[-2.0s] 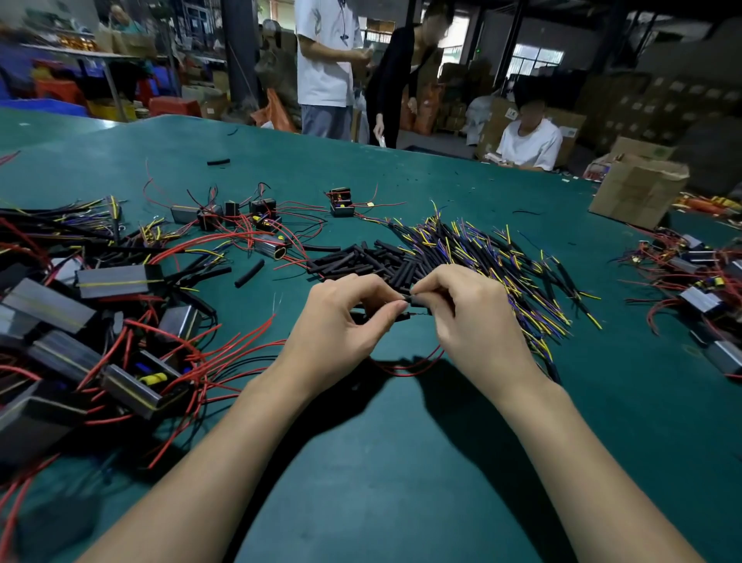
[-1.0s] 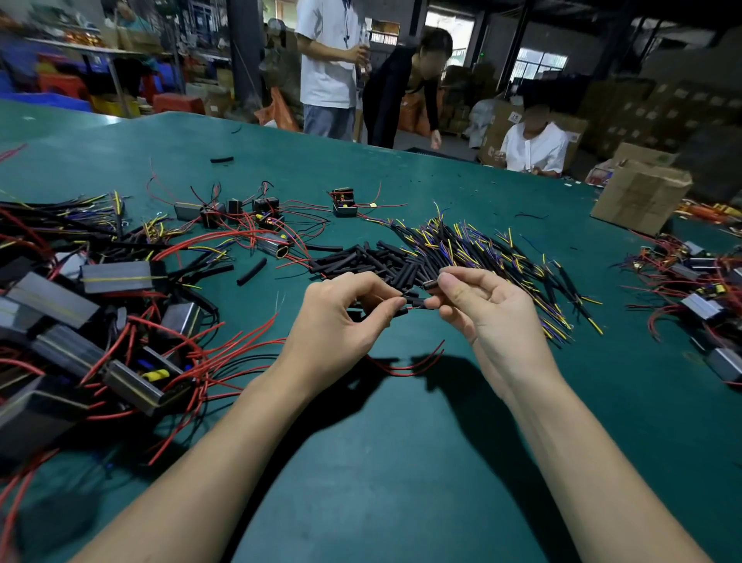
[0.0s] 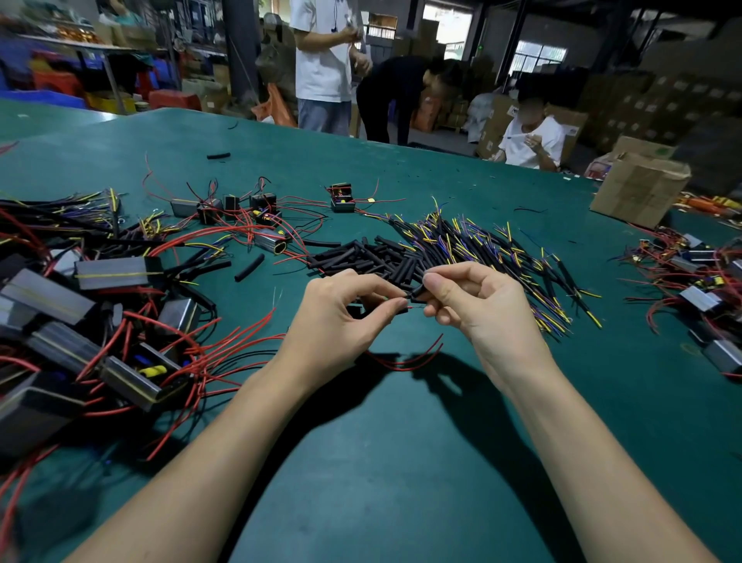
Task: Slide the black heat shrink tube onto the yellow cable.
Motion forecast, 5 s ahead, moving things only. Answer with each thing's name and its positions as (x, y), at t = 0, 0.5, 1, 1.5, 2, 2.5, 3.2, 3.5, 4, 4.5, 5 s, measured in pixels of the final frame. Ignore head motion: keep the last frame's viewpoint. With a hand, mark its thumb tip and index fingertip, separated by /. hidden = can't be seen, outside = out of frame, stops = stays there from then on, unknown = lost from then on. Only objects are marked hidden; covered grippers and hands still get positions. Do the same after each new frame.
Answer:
black module with red wires: (357, 310) (350, 309) (362, 340) (363, 350) (362, 357) (364, 356) (363, 358) (362, 357) (357, 342) (361, 346) (365, 342)
black heat shrink tube: (419, 291) (402, 297) (386, 303) (391, 308) (402, 307) (403, 308) (403, 306) (401, 306) (385, 295) (392, 310) (394, 309)
black cable with yellow and purple wires: hidden hidden hidden hidden hidden hidden (481, 250) (486, 238) (437, 304) (425, 314) (421, 304)
left hand: (406, 301)/(406, 300) (383, 314)/(383, 307) (396, 310)/(384, 288) (376, 322)/(368, 319) (396, 302)/(394, 308) (400, 303)/(394, 310) (402, 302)/(395, 309) (395, 297)/(395, 304) (374, 270)/(383, 272) (392, 280)/(395, 292) (399, 282)/(398, 295)
right hand: (424, 278)/(425, 275) (414, 288)/(416, 287) (389, 297)/(394, 301) (415, 286)/(413, 294) (497, 223)/(483, 238) (469, 283)/(485, 282) (469, 280)/(477, 280) (479, 250)/(487, 255) (446, 322)/(441, 319) (422, 313)/(424, 323) (413, 294)/(412, 311)

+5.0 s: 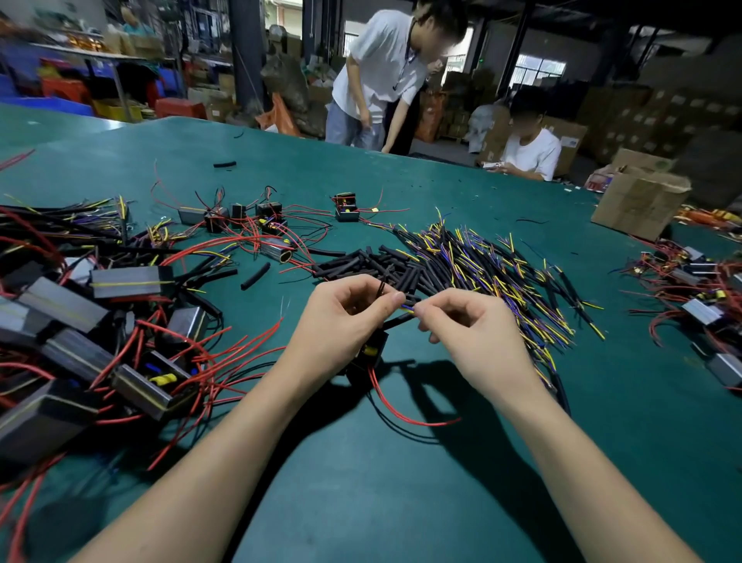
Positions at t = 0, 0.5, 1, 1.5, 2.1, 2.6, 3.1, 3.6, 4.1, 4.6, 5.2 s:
black module with red wires: (369, 353) (367, 359) (291, 346) (286, 342) (281, 341) (281, 345) stops
black heat shrink tube: (398, 320) (407, 326) hidden hidden hidden hidden (367, 322) (373, 326) (379, 332) (384, 337) hidden
black cable with yellow and purple wires: (424, 316) (451, 298) (450, 342) (447, 346) (440, 342) (416, 336) (416, 324) (420, 331) (416, 330) (446, 337) (511, 343)
left hand: (403, 294)/(402, 306) (406, 298)/(406, 313) (420, 335)/(410, 326) (411, 332)/(407, 330) (390, 338)/(397, 341) (400, 314)/(396, 325) (405, 317)/(404, 322) (414, 325)/(413, 322) (401, 318)/(403, 327) (408, 337)/(409, 325) (404, 328)/(403, 339)
right hand: (417, 305)/(416, 322) (451, 284)/(442, 294) (447, 330)/(446, 343) (414, 344)/(416, 354) (408, 340)/(408, 347) (412, 327)/(412, 336) (412, 322)/(408, 326) (413, 325)/(411, 330) (407, 324)/(409, 327) (413, 331)/(411, 337) (418, 322)/(421, 334)

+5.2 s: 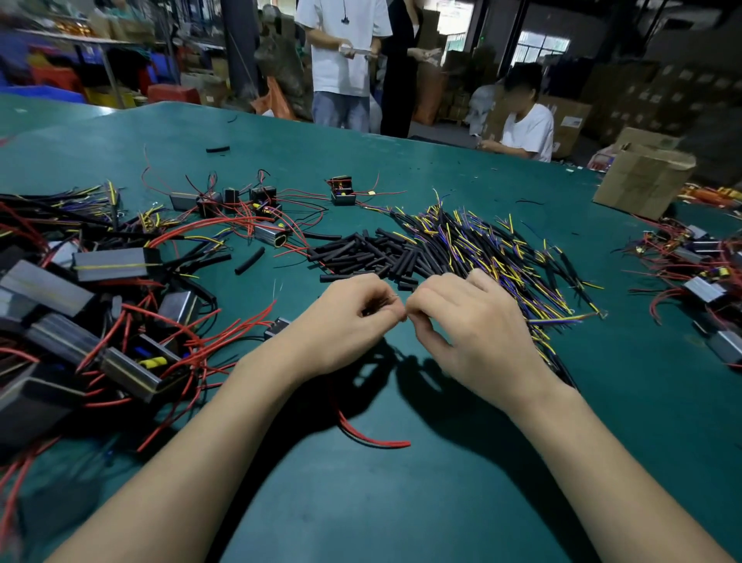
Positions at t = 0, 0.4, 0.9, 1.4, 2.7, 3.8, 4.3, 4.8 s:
black module with red wires: (277, 330) (274, 331) (279, 330) (281, 332) (290, 338) (303, 338) (301, 339) (287, 339)
black cable with yellow and purple wires: (510, 322) (432, 331) (446, 320) (443, 332) (455, 366) (436, 433) (440, 423) (429, 393)
left hand: (401, 309)/(400, 320) (399, 306)/(401, 313) (414, 308)/(409, 315) (412, 329)/(416, 315) (418, 325)/(416, 323) (423, 338)/(425, 344) (423, 334)/(421, 341) (406, 313)/(401, 323)
right hand: (415, 303)/(419, 314) (415, 308)/(403, 316) (407, 320)/(413, 323) (410, 331)/(417, 339) (411, 337)/(418, 333) (429, 347)/(433, 361) (425, 337)/(430, 343) (414, 318)/(416, 326)

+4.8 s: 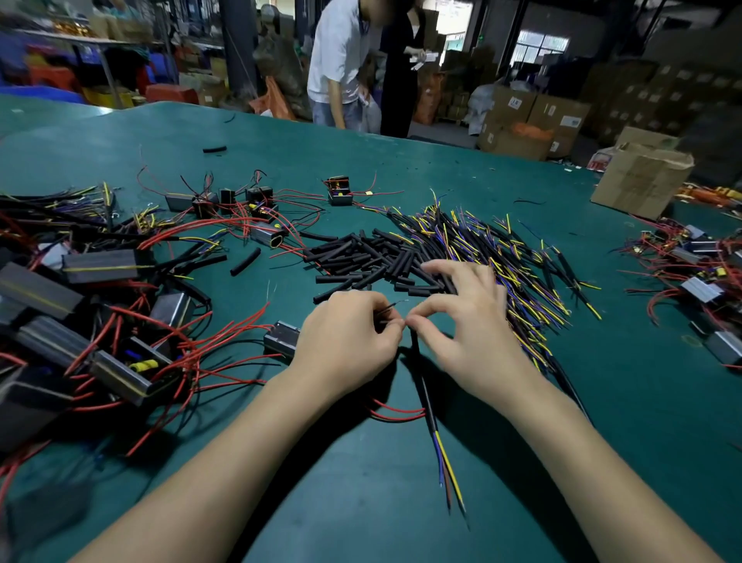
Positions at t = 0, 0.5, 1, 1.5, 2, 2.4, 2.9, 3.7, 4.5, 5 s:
black module with red wires: (282, 340) (283, 339) (275, 335) (274, 337) (277, 337) (276, 336) (274, 334) (335, 351) (332, 353) (327, 358)
black cable with yellow and purple wires: (424, 395) (423, 383) (436, 401) (477, 433) (463, 361) (438, 343) (420, 321) (415, 312) (409, 307) (439, 315)
left hand: (401, 314)/(397, 325) (405, 302)/(408, 312) (400, 311)/(399, 321) (391, 306)/(383, 322) (396, 307)/(395, 316) (403, 312)/(399, 319) (399, 297)/(399, 307) (392, 298)/(393, 298) (396, 308)/(393, 301) (399, 294)/(397, 300)
right hand: (409, 319)/(411, 327) (418, 309)/(411, 310) (400, 325)/(406, 326) (397, 316)/(400, 305) (404, 307)/(402, 330) (408, 315)/(414, 308) (409, 311)/(405, 307) (408, 305)/(409, 309) (404, 300)/(400, 304) (399, 301)/(398, 305)

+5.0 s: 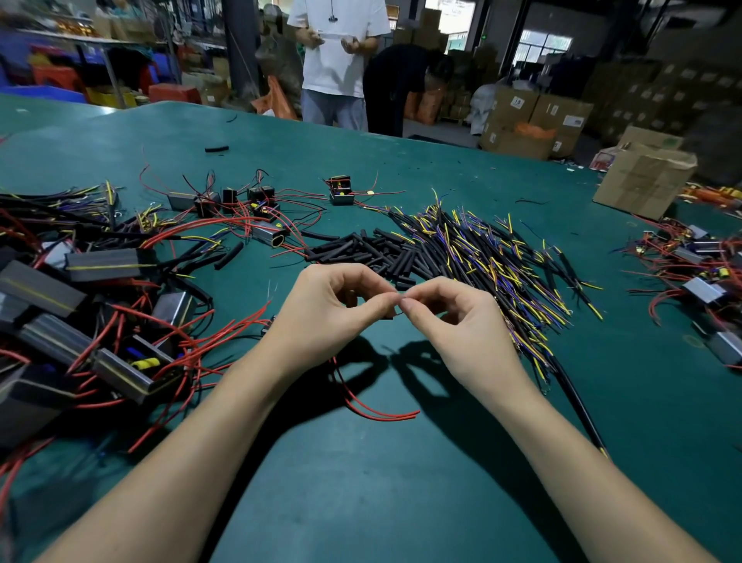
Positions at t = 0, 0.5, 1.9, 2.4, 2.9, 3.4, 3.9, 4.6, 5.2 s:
black module with red wires: (328, 358) (329, 353) hidden (278, 335) (312, 346) (346, 357) stops
black heat shrink tube: (383, 319) (382, 318) (398, 321) (395, 325) (404, 323) (388, 324) (401, 326) stops
black cable with yellow and purple wires: (441, 316) (439, 320) (422, 305) (446, 330) (419, 303) (446, 322) (452, 315) (448, 324) (450, 328)
left hand: (400, 294)/(398, 300) (396, 289)/(399, 303) (400, 308)/(406, 288) (400, 301)/(402, 317) (399, 308)/(399, 301) (404, 298)/(398, 319) (406, 300)/(408, 310) (402, 306)/(391, 301) (403, 307)/(403, 314)
right hand: (400, 301)/(399, 305) (409, 299)/(406, 300) (412, 300)/(413, 304) (412, 309)/(410, 310) (415, 301)/(415, 310) (419, 300)/(413, 304) (408, 309)/(413, 308) (416, 313)/(419, 318) (418, 308)/(417, 315)

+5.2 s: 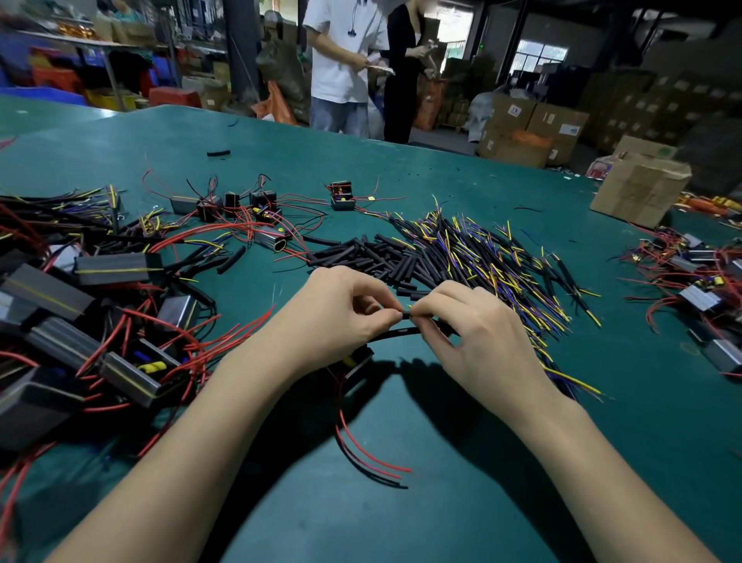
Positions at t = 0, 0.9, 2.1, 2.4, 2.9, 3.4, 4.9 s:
black heat shrink tube: (398, 333) (390, 340) (409, 332) (414, 334) (405, 329) (397, 325) (402, 348)
black cable with yellow and purple wires: (450, 332) (448, 336) (438, 318) (441, 324) (483, 349) (478, 343) (473, 328)
left hand: (403, 311)/(404, 318) (382, 320)/(381, 332) (419, 317)/(413, 314) (419, 320)/(424, 320) (415, 308)/(428, 313) (392, 275)/(411, 290) (422, 334)/(430, 324)
right hand: (419, 312)/(417, 319) (407, 322)/(404, 324) (426, 313)/(425, 304) (430, 318)/(433, 327) (438, 315)/(432, 314) (440, 315)/(438, 300) (432, 331)/(441, 334)

